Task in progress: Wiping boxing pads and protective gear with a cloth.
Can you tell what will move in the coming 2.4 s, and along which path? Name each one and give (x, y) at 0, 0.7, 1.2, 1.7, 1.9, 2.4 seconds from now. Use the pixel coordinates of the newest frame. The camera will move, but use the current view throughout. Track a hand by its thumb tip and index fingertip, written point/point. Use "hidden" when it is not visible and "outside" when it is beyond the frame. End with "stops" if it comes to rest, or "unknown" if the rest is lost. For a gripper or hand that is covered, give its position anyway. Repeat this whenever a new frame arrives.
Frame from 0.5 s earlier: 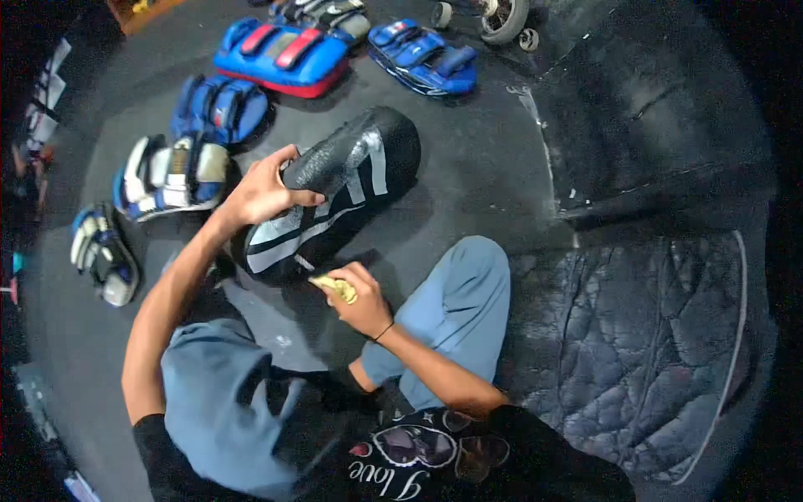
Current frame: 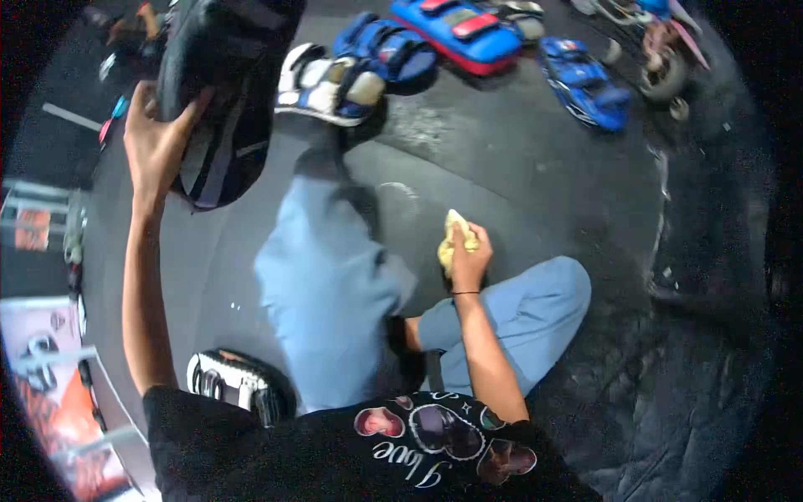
black Thai pad with grey logo: (228, 85) (257, 271) (261, 266) (250, 258) (208, 262) (187, 382)
left hand: (201, 94)/(176, 86) (308, 278)/(292, 270) (288, 290)/(266, 279) (261, 311)/(242, 280) (223, 292)/(202, 279) (193, 388)/(187, 384)
right hand: (456, 224)/(463, 224) (403, 233)/(410, 230) (382, 245)/(388, 240) (379, 254)/(384, 250) (372, 256)/(377, 251) (459, 239)/(467, 235)

